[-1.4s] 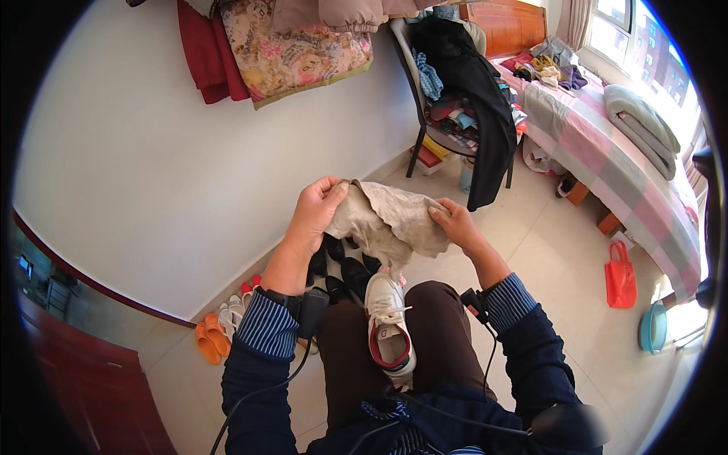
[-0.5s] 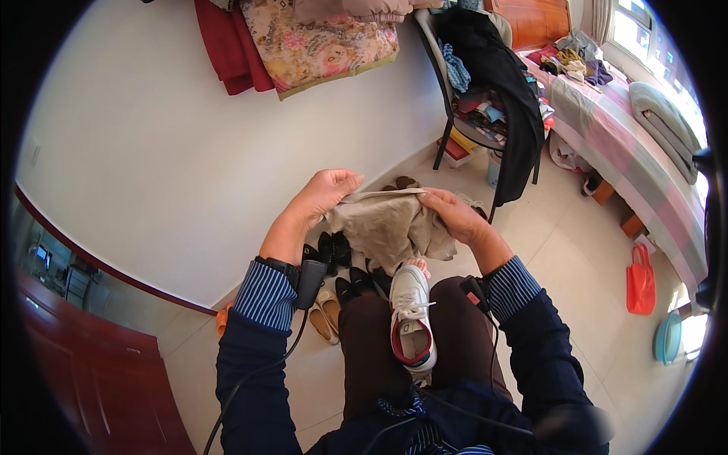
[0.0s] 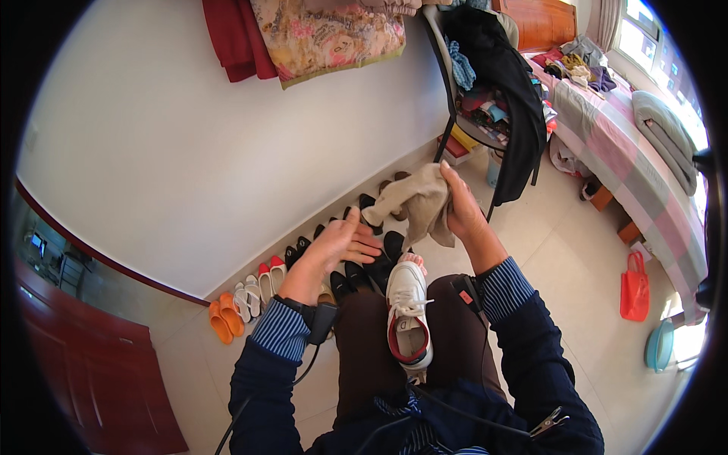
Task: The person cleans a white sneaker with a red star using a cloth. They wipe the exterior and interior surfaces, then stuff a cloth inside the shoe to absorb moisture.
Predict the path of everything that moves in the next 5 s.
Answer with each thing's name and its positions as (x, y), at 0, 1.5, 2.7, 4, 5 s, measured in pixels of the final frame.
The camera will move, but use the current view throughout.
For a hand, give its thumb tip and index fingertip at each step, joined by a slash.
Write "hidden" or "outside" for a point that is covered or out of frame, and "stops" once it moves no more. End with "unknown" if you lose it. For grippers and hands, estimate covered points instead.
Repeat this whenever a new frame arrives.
beige cloth: (419, 202) (389, 209) (391, 214) (424, 273) (423, 303)
left hand: (356, 204)/(368, 228) (358, 207)/(376, 203) (387, 209)/(384, 202) (373, 253)/(368, 257) (398, 291)/(395, 283)
right hand: (444, 163)/(422, 171) (397, 213)/(386, 187) (399, 197)/(388, 197) (430, 256)/(410, 257) (422, 300)/(420, 289)

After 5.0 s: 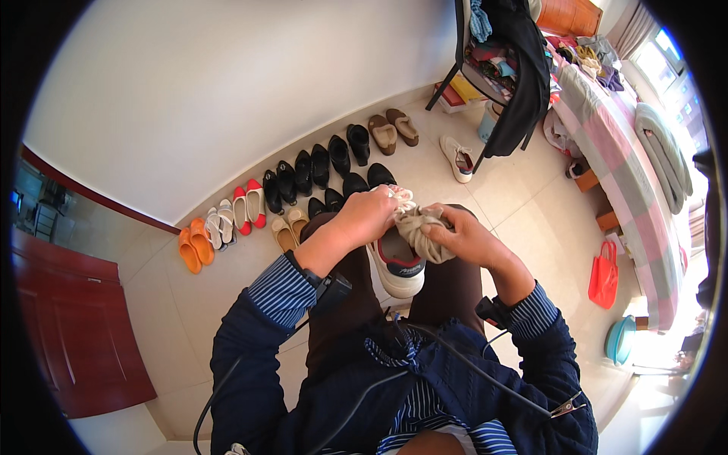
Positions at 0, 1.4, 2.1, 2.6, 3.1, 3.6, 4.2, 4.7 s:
white sneaker with red star: (397, 243) (398, 152) (401, 151) (401, 145) (404, 148) (397, 138) (402, 147) (394, 149)
left hand: (394, 219)/(391, 211) (389, 150)/(387, 141) (384, 136)/(397, 142) (376, 121)/(400, 133) (369, 129)/(407, 136) (352, 131)/(394, 130) (353, 136)/(392, 134) (348, 133)/(385, 140)
right hand: (424, 228)/(420, 217) (409, 196)/(405, 187) (414, 169)/(418, 166) (404, 208)/(400, 196) (406, 222)/(394, 214) (406, 205)/(396, 188) (412, 207)/(403, 187) (402, 225)/(400, 226)

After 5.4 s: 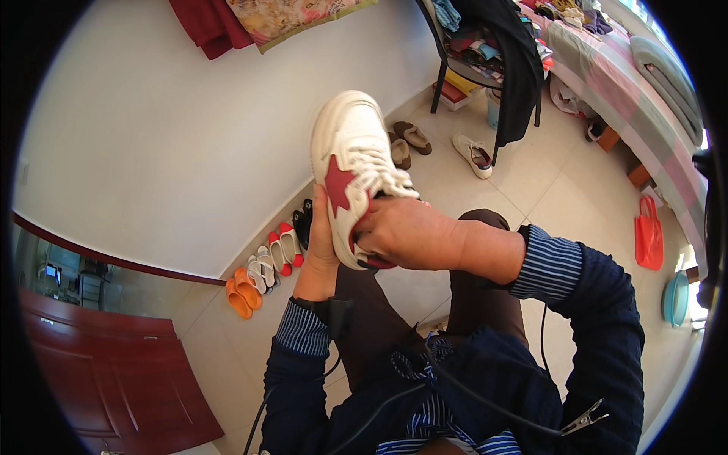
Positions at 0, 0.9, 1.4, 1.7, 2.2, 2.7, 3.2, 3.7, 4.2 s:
beige cloth: hidden (445, 207) (361, 260) (366, 246) (374, 228) (380, 218) (414, 187) (413, 193) (405, 203)
white sneaker with red star: (354, 176) (325, 190) (343, 176) (365, 187) (351, 196) (363, 203) (373, 228) (380, 248) (386, 255)
left hand: (313, 180)/(353, 164) (288, 194)/(334, 186) (298, 184)/(342, 168) (331, 183)/(366, 172) (320, 193)/(351, 178) (333, 197)/(361, 187) (346, 206)/(374, 205) (369, 229)/(399, 234) (387, 227)/(382, 206)
right hand: (383, 253)/(380, 248) (459, 227)/(444, 194) (390, 265)/(373, 252) (395, 255)/(390, 247) (397, 244)/(387, 226) (408, 227)/(389, 215) (410, 184)/(412, 188) (408, 190)/(413, 193) (398, 201)/(403, 203)

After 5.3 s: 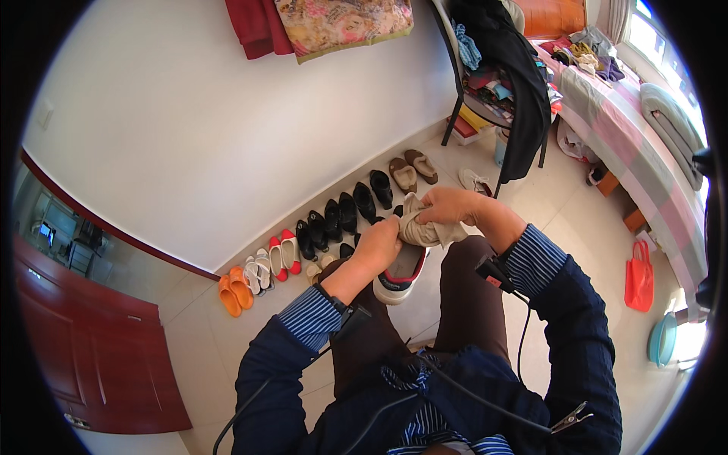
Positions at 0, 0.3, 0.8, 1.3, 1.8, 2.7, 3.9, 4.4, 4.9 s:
beige cloth: (424, 225) (426, 227) (428, 216) (445, 195) (415, 233) hidden hidden hidden hidden
white sneaker with red star: (400, 262) (395, 265) (404, 258) (403, 242) (406, 252) (387, 232) (378, 170) (374, 186) (373, 178)
left hand: (397, 238)/(395, 229) (391, 246)/(390, 240) (399, 229)/(400, 222) (396, 209)/(388, 210) (394, 212)/(389, 210) (383, 205)/(382, 200) (355, 166)/(357, 154) (342, 175)/(361, 168) (349, 179)/(349, 165)
right hand: (417, 223)/(422, 220) (418, 226)/(421, 226) (422, 214)/(424, 216) (444, 193)/(435, 187) (420, 226)/(413, 215) (394, 226)/(399, 222) (404, 182)/(403, 171) (392, 199)/(395, 189) (399, 180)/(395, 172)

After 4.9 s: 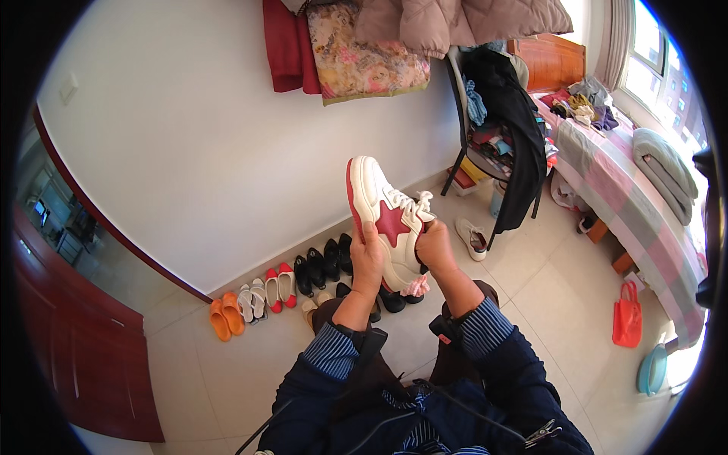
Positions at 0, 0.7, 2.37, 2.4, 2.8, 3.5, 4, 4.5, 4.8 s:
beige cloth: hidden (398, 249) hidden hidden (408, 270) (383, 244) (417, 287) (388, 258) (410, 290)
left hand: (367, 221)/(365, 208) (350, 204)/(382, 201) (365, 202)/(372, 194) (368, 202)/(374, 193) (359, 203)/(368, 198) (348, 194)/(370, 202) (360, 197)/(369, 193) (355, 199)/(361, 190) (371, 207)/(376, 191)
right hand: (409, 226)/(406, 218) (409, 248)/(396, 240) (391, 269)/(386, 260) (389, 269)/(383, 260) (391, 251)/(385, 246) (398, 254)/(394, 243) (379, 270)/(369, 255) (383, 262)/(379, 249) (376, 275)/(364, 257)

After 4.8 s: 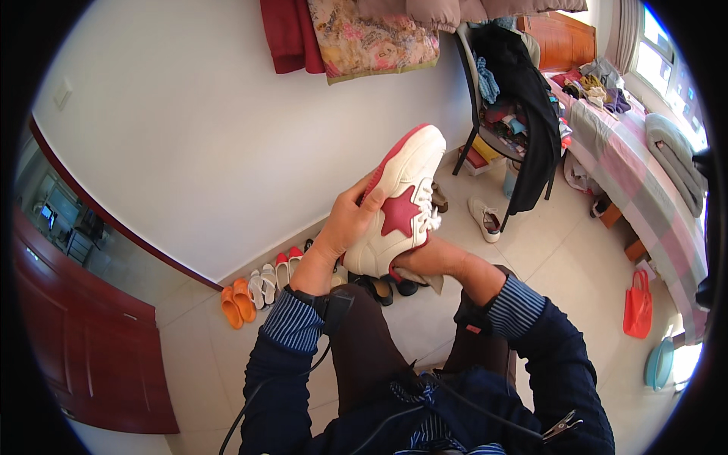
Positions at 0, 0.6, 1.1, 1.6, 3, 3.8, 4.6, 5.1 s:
beige cloth: (423, 276) (428, 282) (499, 230) (502, 243) (544, 213) (555, 229) (563, 249) (533, 229)
white sneaker with red star: (399, 205) (389, 206) (309, 214) (340, 210) (468, 247) (445, 227) stops
left hand: (381, 189)/(386, 172) (363, 192)/(375, 191) (258, 212)/(304, 194) (308, 200)/(336, 187) (453, 240)/(468, 240) (479, 262)/(483, 266) (484, 225)/(482, 225) (484, 219)/(483, 215)
right hand: (388, 261)/(375, 242) (391, 258)/(385, 253) (505, 222)/(501, 227) (508, 234)/(503, 238) (551, 208)/(544, 207) (563, 225)/(554, 222) (573, 244)/(562, 247) (536, 227)/(532, 226)

